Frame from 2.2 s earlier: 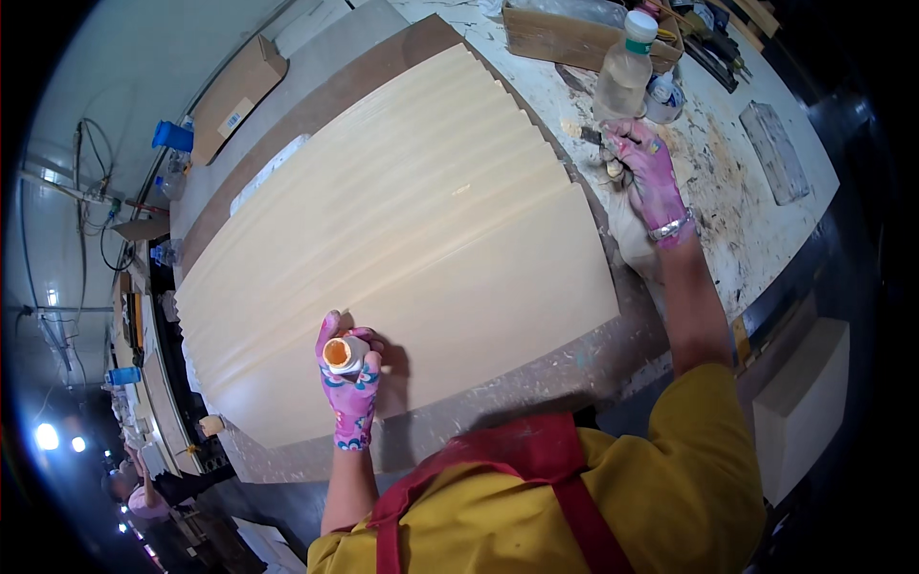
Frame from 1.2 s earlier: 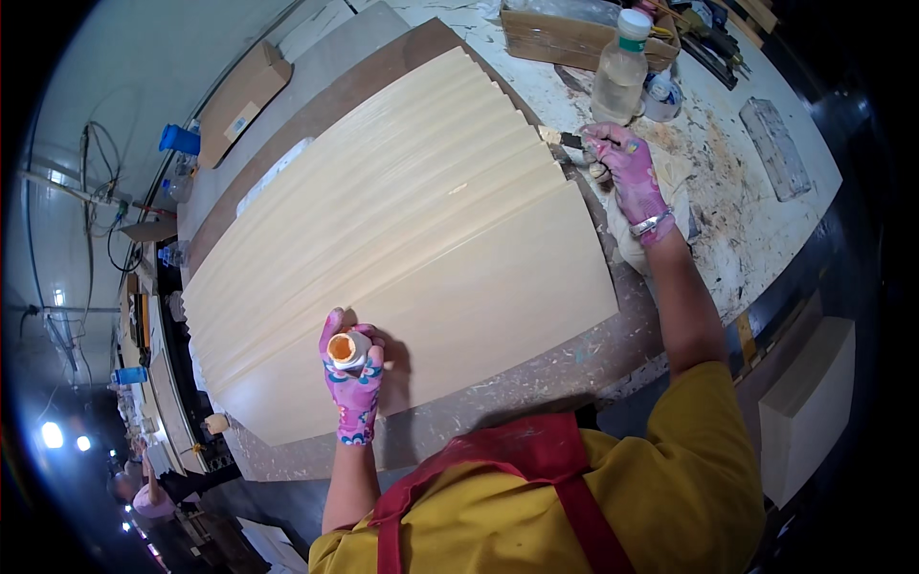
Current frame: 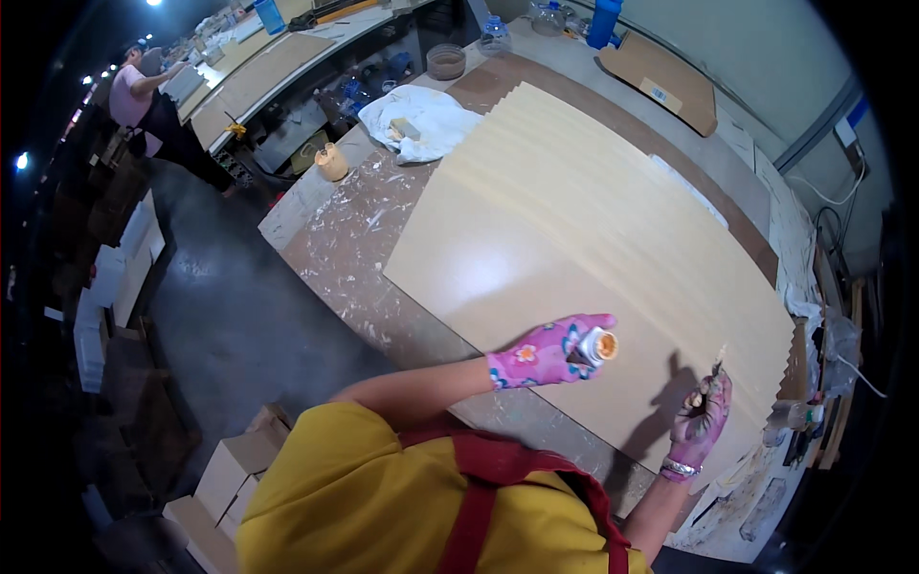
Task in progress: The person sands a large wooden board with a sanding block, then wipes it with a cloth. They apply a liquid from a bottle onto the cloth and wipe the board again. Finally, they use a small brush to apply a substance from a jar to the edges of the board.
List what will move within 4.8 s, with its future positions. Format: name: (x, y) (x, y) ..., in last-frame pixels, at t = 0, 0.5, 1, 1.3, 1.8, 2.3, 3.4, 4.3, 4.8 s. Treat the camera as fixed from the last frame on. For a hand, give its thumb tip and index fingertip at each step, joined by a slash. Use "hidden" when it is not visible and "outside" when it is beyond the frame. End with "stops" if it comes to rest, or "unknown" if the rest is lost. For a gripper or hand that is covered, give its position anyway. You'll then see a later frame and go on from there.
small white jar of orange filler: (599, 346) (521, 311) (511, 315) (507, 309) (513, 313) (515, 312) (515, 312) (545, 321) (584, 383)
narrow metal putty blade: (715, 369) (617, 130) (535, 86) (530, 82) (514, 95) (480, 137) (490, 130) (610, 335) (627, 397)
left hand: (596, 373)/(607, 321) (520, 329)/(537, 276) (514, 339)/(537, 277) (513, 331)/(534, 273) (516, 341)/(537, 273) (517, 341)/(537, 273) (521, 340)/(538, 273) (545, 345)/(560, 289) (569, 400)/(608, 350)
right hand: (717, 381)/(719, 368) (636, 129)/(636, 133) (546, 78)/(546, 81) (541, 74)/(541, 77) (530, 86)/(529, 90) (504, 125)/(501, 127) (509, 117)/(505, 119) (637, 344)/(636, 330) (647, 418)/(648, 395)

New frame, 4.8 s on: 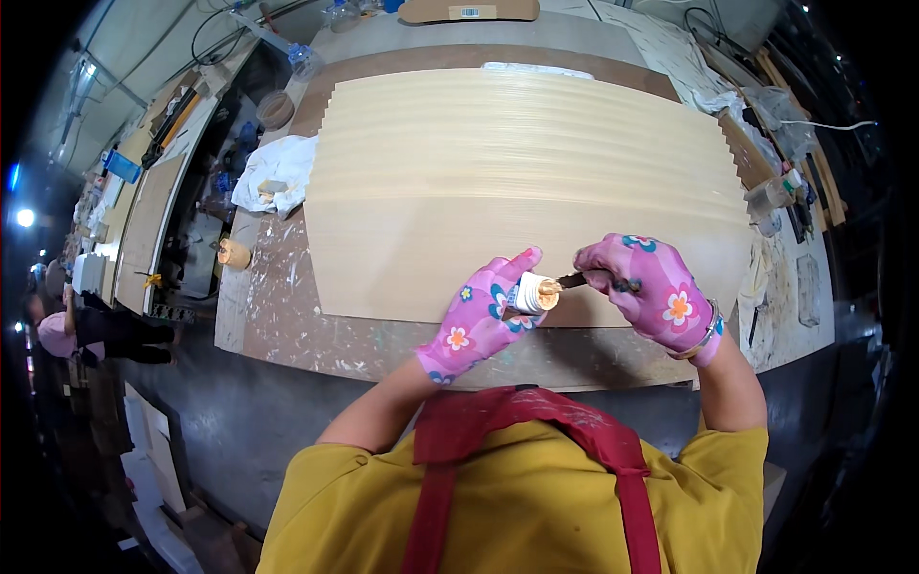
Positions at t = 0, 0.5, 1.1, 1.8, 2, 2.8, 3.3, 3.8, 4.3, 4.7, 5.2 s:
small white jar of orange filler: (534, 294) (519, 271) (516, 268) (515, 261) (513, 264) (511, 269) (511, 269) (520, 257) (595, 281) (644, 298) (749, 316)
narrow metal putty blade: (572, 281) (633, 172) (515, 71) (489, 71) (493, 72) (539, 68) (547, 79) (583, 134) (655, 252) (708, 291) (776, 313)
left hand: (533, 317)/(535, 252) (535, 292)/(514, 244) (534, 300)/(512, 253) (533, 302)/(513, 244) (532, 303)/(512, 245) (532, 304)/(511, 255) (530, 301)/(508, 255) (533, 284)/(513, 237) (587, 305)/(584, 246) (638, 322)/(637, 259) (721, 342)/(734, 275)
right hand: (607, 288)/(588, 266) (651, 170)/(640, 166) (533, 64)/(528, 67) (504, 62)/(498, 65) (507, 66)/(503, 68) (553, 60)/(550, 63) (557, 72)/(553, 73) (594, 138)/(586, 138) (654, 252)/(643, 241) (674, 291)/(670, 246) (724, 329)/(725, 302)

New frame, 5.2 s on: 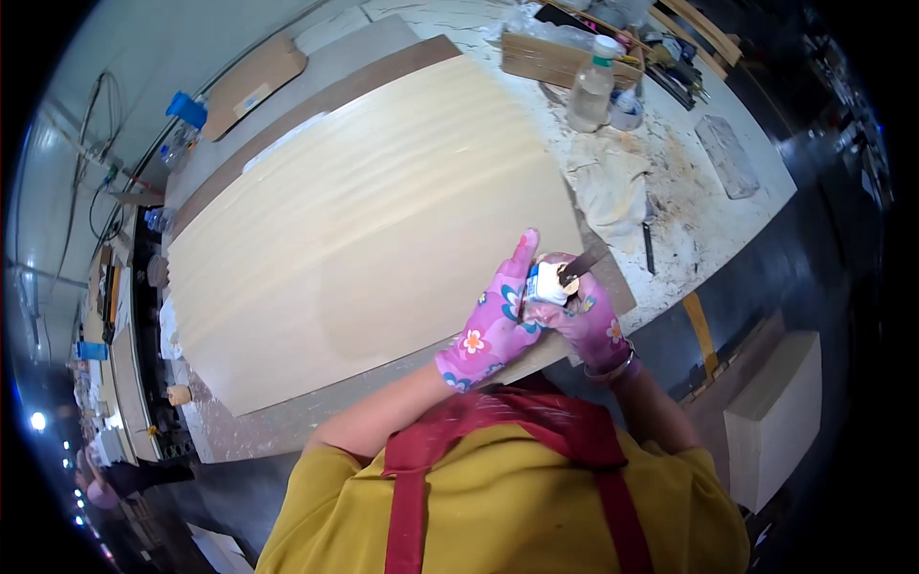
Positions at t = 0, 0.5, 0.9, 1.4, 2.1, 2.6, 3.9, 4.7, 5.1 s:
small white jar of orange filler: (550, 283) (674, 143) (651, 142) stops
narrow metal putty blade: (580, 265) (690, 135) (667, 128) stops
stained cream cloth: (610, 189) (610, 189) (610, 189) (606, 148) (456, 104) (421, 121) (551, 132) (523, 105) (487, 107)
left hand: (551, 318)/(522, 234) (450, 285)/(451, 244) (442, 290)/(441, 256) (446, 283)/(447, 249) (454, 289)/(456, 253) stops
right hand: (533, 308)/(537, 266) (665, 140)/(673, 135) (653, 166)/(666, 150) (620, 143)/(623, 135) (492, 148)/(485, 140) (451, 163)/(444, 154) (558, 121)/(559, 113) (534, 96)/(536, 82) (446, 164)/(448, 150)

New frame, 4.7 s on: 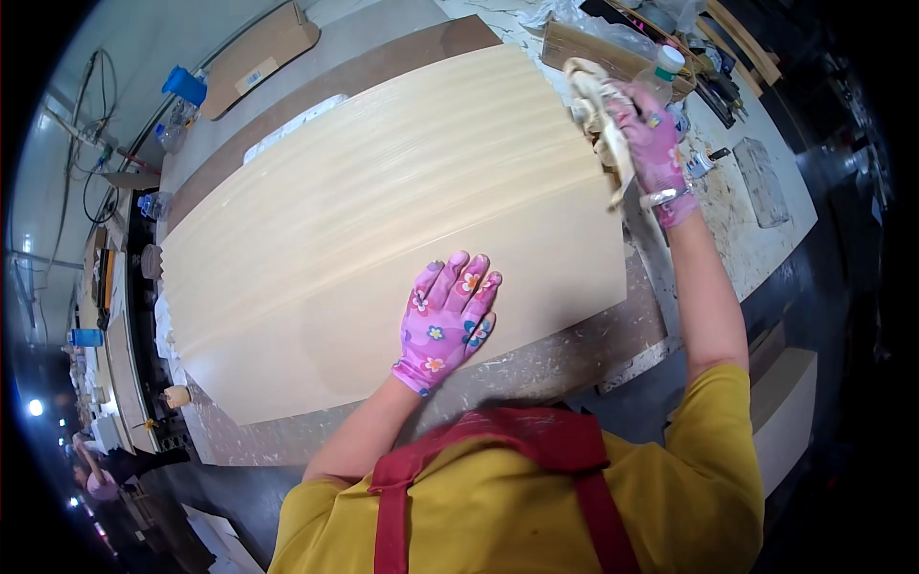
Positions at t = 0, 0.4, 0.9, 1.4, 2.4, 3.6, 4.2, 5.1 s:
stained cream cloth: (600, 122) (562, 119) (615, 95) (591, 122) (562, 87) (522, 50) (521, 96) (550, 126)
left hand: (487, 315)/(495, 278) (492, 314)/(500, 277) (360, 193)/(342, 151) (355, 184)/(343, 146) (358, 184)/(343, 146) (355, 186)/(344, 145) (358, 180)/(344, 142) (360, 178)/(345, 141)
right hand: (602, 106)/(602, 89) (495, 171)/(496, 155) (616, 90)/(622, 78) (588, 90)/(588, 83) (547, 78)/(545, 63) (520, 39)/(524, 34) (490, 91)/(485, 76) (529, 161)/(519, 147)

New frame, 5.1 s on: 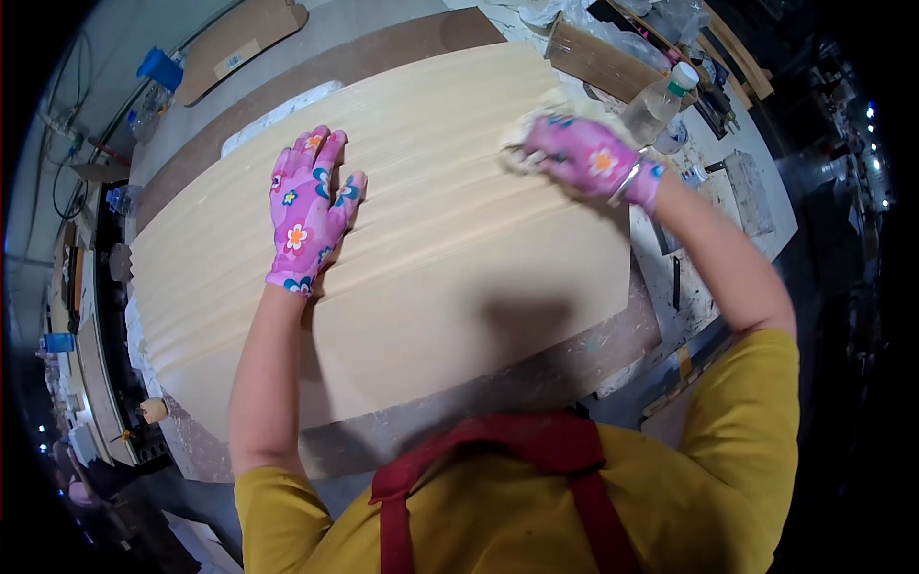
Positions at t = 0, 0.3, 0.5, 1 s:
stained cream cloth: (560, 132) (557, 145) (607, 127) (588, 134)
right hand: (539, 168)/(529, 152) (503, 188)/(486, 169) (600, 142)/(591, 127) (568, 130)/(562, 117)

